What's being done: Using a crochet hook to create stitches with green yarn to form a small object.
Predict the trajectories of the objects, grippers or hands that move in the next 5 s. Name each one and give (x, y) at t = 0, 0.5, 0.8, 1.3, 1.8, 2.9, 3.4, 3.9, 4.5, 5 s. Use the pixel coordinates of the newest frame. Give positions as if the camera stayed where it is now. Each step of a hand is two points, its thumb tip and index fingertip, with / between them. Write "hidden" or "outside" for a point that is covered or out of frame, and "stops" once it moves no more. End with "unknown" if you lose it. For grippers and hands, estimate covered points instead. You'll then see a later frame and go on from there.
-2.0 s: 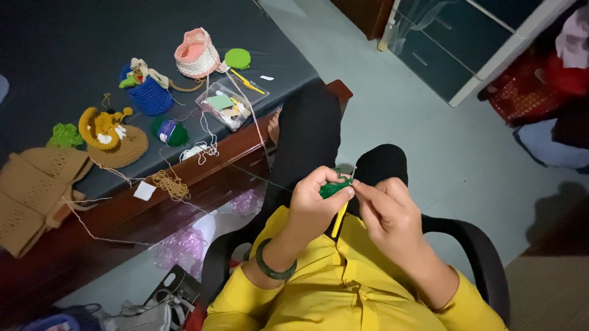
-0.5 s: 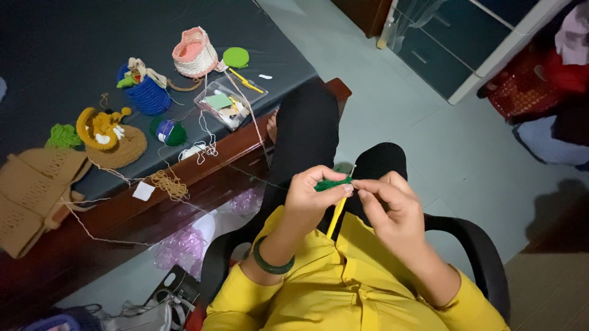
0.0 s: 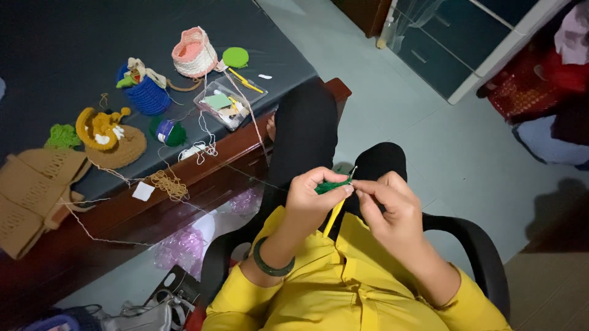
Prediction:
yellow-handled crochet hook: (337, 208) (337, 209) (337, 208) (335, 208) (352, 185) (332, 203) (335, 205) (335, 205) (336, 204) (349, 182)

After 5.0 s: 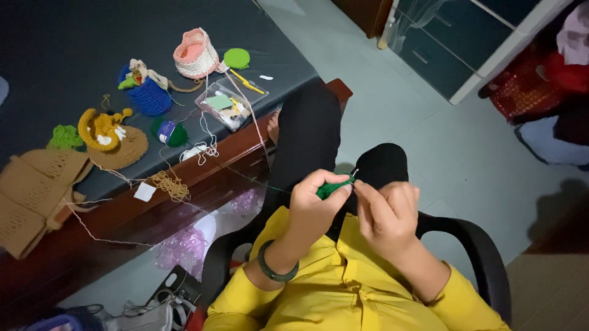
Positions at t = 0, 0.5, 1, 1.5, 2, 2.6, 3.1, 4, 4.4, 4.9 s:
dark green crochet piece: (331, 188) (334, 191) (306, 170) (277, 160) (277, 159) (319, 170) (330, 179) (323, 185) (327, 185) (334, 177)
yellow-handled crochet hook: (350, 182) (333, 189) (316, 195) (295, 185) (295, 184) (343, 184) (354, 194) (346, 182) hidden hidden
left hand: (347, 190)/(349, 182) (346, 189)/(350, 186) (326, 172)/(323, 163) (294, 158)/(287, 151) (295, 158)/(288, 150) (330, 169)/(327, 160) (339, 173)/(341, 167) (333, 179)/(338, 171) (334, 180)/(339, 172) (339, 184)/(342, 175)
right hand: (365, 188)/(357, 186) (366, 184)/(360, 179) (361, 190)/(358, 186) (299, 220)/(305, 221) (307, 207)/(302, 207) (344, 183)/(341, 167) (356, 186)/(354, 161) (370, 194)/(349, 176) (373, 195)/(351, 178) (374, 198)/(352, 182)

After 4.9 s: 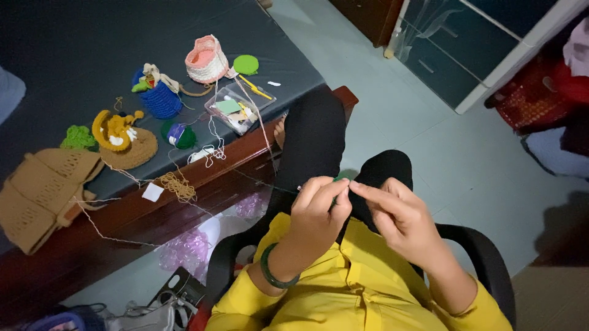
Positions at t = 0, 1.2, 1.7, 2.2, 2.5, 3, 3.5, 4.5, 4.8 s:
dark green crochet piece: (339, 182) (339, 190) (344, 181) (333, 195) (334, 197) (334, 197) (338, 202) (339, 199) (342, 188)
yellow-handled crochet hook: hidden (363, 192) (361, 194) (359, 196) (369, 204) (373, 205) hidden hidden hidden
left hand: (344, 189)/(347, 180) (351, 189)/(346, 171) (342, 187)/(350, 175) (341, 193)/(348, 187) (344, 196)/(350, 189) (348, 196)/(355, 192) (345, 193)/(346, 200) (342, 194)/(341, 200) (343, 192)/(340, 206)
right hand: (378, 204)/(356, 187) (368, 197)/(359, 180) (381, 204)/(361, 184) (379, 208)/(359, 190) (376, 206)/(358, 184) (380, 209)/(362, 192) (388, 211)/(362, 194) (382, 212)/(356, 194) (381, 215)/(355, 193)

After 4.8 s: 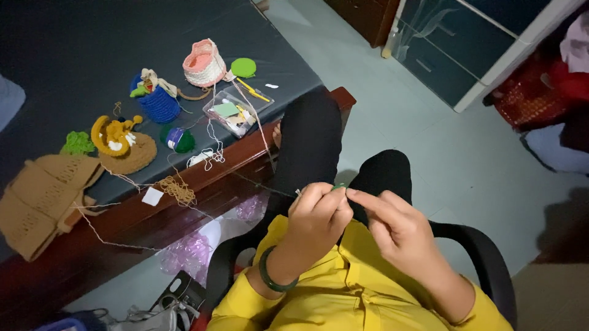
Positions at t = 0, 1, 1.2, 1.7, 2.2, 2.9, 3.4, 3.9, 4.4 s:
dark green crochet piece: (340, 188) (346, 184) (347, 194) (338, 197) (338, 196) (334, 198) (336, 198) (337, 197) (335, 203)
yellow-handled crochet hook: hidden hidden (361, 194) (363, 198) (359, 196) (365, 201) (369, 205) (373, 203) hidden
left hand: (340, 193)/(337, 207) (350, 189)/(349, 184) (353, 193)/(353, 180) (347, 190)/(348, 176) (348, 192)/(347, 178) (337, 187)/(347, 185) (343, 196)/(350, 197) (349, 197)/(354, 196) (345, 193)/(347, 202)
right hand: (379, 214)/(352, 193) (371, 204)/(357, 187) (367, 201)/(357, 185) (370, 202)/(358, 187) (361, 201)/(354, 187) (380, 205)/(359, 188) (378, 209)/(359, 187) (378, 205)/(364, 189) (383, 211)/(361, 196)

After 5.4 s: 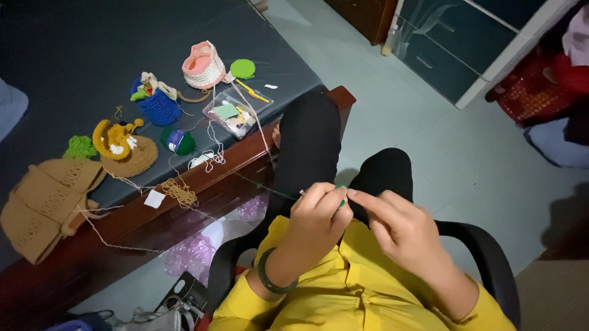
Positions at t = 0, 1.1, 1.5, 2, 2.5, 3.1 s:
left hand: (344, 199)/(342, 205) (350, 198)/(350, 198) (342, 196)/(348, 186) (338, 198)/(348, 192) (348, 199)/(350, 201) (344, 205)/(348, 206)

